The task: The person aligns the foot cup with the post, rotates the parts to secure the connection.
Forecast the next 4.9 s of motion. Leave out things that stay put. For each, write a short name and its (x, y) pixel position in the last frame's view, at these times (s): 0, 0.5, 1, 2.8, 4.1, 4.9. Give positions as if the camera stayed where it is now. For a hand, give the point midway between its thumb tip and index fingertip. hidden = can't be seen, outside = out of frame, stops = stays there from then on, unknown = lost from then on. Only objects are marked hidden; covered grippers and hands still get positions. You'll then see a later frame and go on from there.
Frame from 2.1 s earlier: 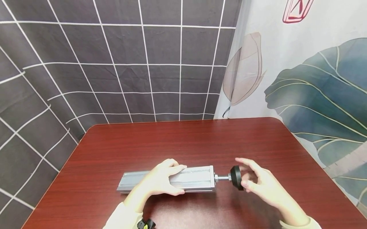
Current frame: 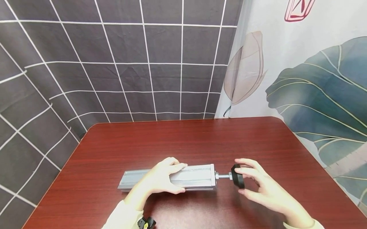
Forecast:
right hand: (240, 183) (238, 177) (239, 175) (237, 183) (237, 176) (240, 183)

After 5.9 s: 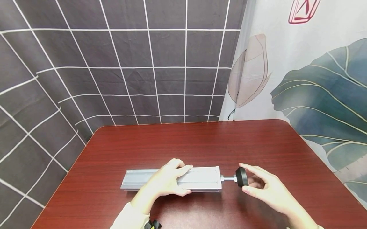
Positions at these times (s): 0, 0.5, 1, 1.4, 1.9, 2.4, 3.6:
black foot cup with threaded stem: (240, 178) (238, 178) (240, 180) (239, 179) (238, 178) (236, 177) (232, 178)
right hand: (244, 177) (242, 182) (243, 184) (242, 179) (241, 177) (240, 177) (235, 178)

